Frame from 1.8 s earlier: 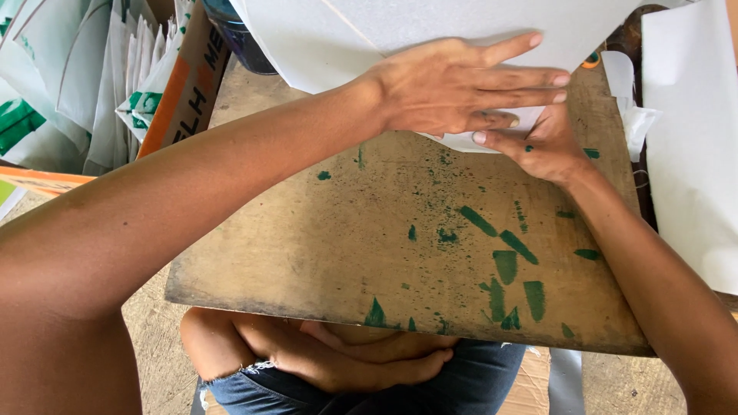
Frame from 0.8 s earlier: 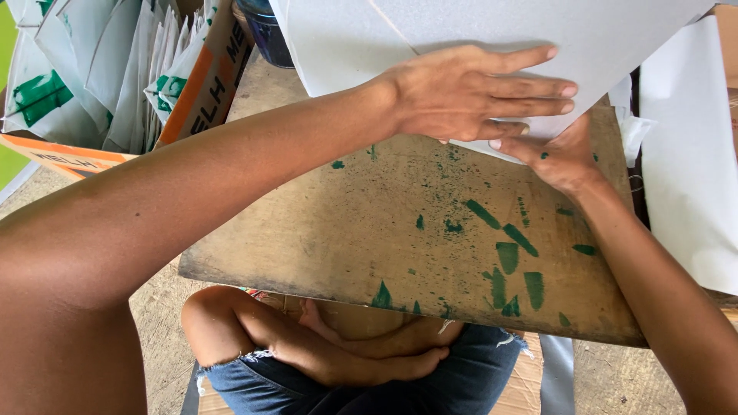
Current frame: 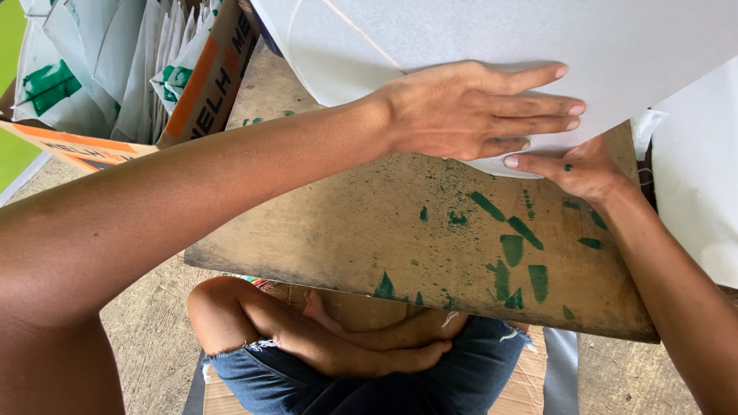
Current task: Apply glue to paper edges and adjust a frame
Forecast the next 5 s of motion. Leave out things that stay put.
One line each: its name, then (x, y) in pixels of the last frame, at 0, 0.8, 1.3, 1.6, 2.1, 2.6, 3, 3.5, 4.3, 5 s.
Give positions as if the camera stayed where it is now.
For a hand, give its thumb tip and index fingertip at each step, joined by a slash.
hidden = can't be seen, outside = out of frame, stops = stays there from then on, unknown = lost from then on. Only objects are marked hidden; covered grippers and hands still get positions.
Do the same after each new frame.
white paper kite with bamboo frame: (450, 44) (423, 69) (440, 72) (444, 86) (445, 97) (446, 105) (443, 109) (445, 107) (444, 101) (437, 105)
left hand: (472, 137)/(553, 137) (434, 194)/(514, 145) (441, 214)/(497, 138) (441, 211)/(489, 145) (434, 228)/(481, 154) (428, 235)/(473, 164) (427, 234)/(470, 166) (427, 234)/(468, 185) (429, 228)/(441, 199) (427, 235)/(439, 214)
right hand: (508, 157)/(505, 129) (517, 163)/(519, 96) (519, 162)/(522, 105) (526, 170)/(528, 115) (523, 175)/(527, 123) (524, 180)/(528, 130) (530, 170)/(539, 119) (502, 166)/(501, 153) (486, 222)/(475, 199) (484, 232)/(476, 204)

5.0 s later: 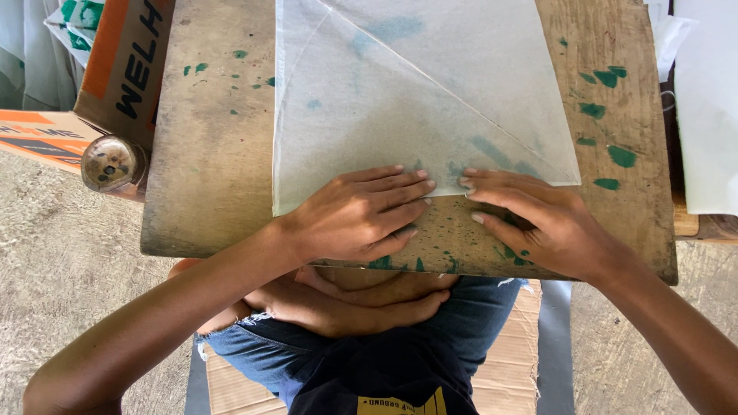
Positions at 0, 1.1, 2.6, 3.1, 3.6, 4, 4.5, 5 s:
white paper kite with bamboo frame: (415, 69) (417, 78) (417, 85) (428, 78) (426, 86) (428, 93) (426, 97) (431, 101)
left hand: (413, 232)/(426, 206) (406, 229)/(431, 213) (453, 261)/(481, 223) (408, 260)/(435, 225) (357, 273)/(379, 241) (316, 274)/(329, 249) (300, 278)/(302, 259) (300, 275)/(289, 261)
right hand: (479, 223)/(470, 194) (480, 224)/(463, 194) (528, 241)/(522, 194) (482, 228)/(470, 207) (430, 228)/(420, 214) (412, 241)/(398, 214) (354, 254)/(327, 241) (391, 238)/(373, 220)

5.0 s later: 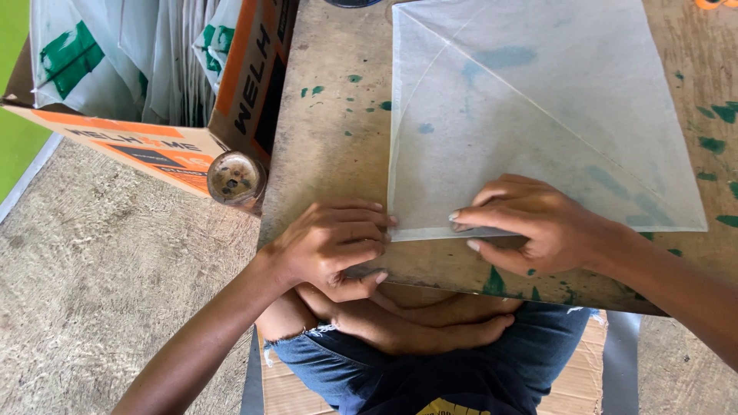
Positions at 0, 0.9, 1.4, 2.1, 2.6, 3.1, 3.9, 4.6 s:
white paper kite with bamboo frame: (533, 104) (530, 131) (521, 133) (599, 103) hidden hidden (627, 154) (470, 137)
left hand: (387, 271)/(372, 257) (531, 2)/outside outside outside outside outside (490, 229)/(519, 226) (498, 39)/(494, 27)
right hand: (470, 241)/(456, 221) (660, 111)/(673, 91) (592, 26)/outside outside outside unknown

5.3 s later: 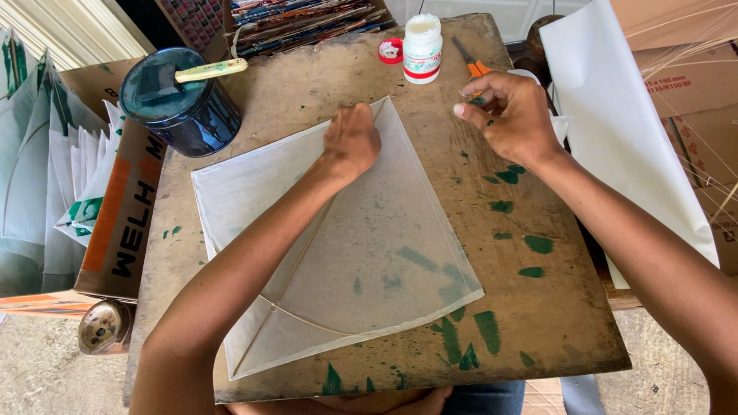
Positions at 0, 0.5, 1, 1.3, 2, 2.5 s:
white paper kite with bamboo frame: (334, 240) (358, 234) (376, 229) (379, 239) stops
white glue jar with red label: (422, 51) (422, 51) (422, 51) (431, 43) (439, 42) (457, 53)
left hand: (357, 134)/(366, 139) (396, 127)/(396, 135) (422, 120)/(418, 123) (441, 84)/(397, 46) (446, 82)/(428, 32) (439, 86)/(453, 37)
right hand: (456, 110)/(462, 97) (461, 107)/(466, 95) (465, 101)/(467, 94) (468, 97)/(470, 95) (454, 82)/(483, 34) (444, 93)/(452, 75)

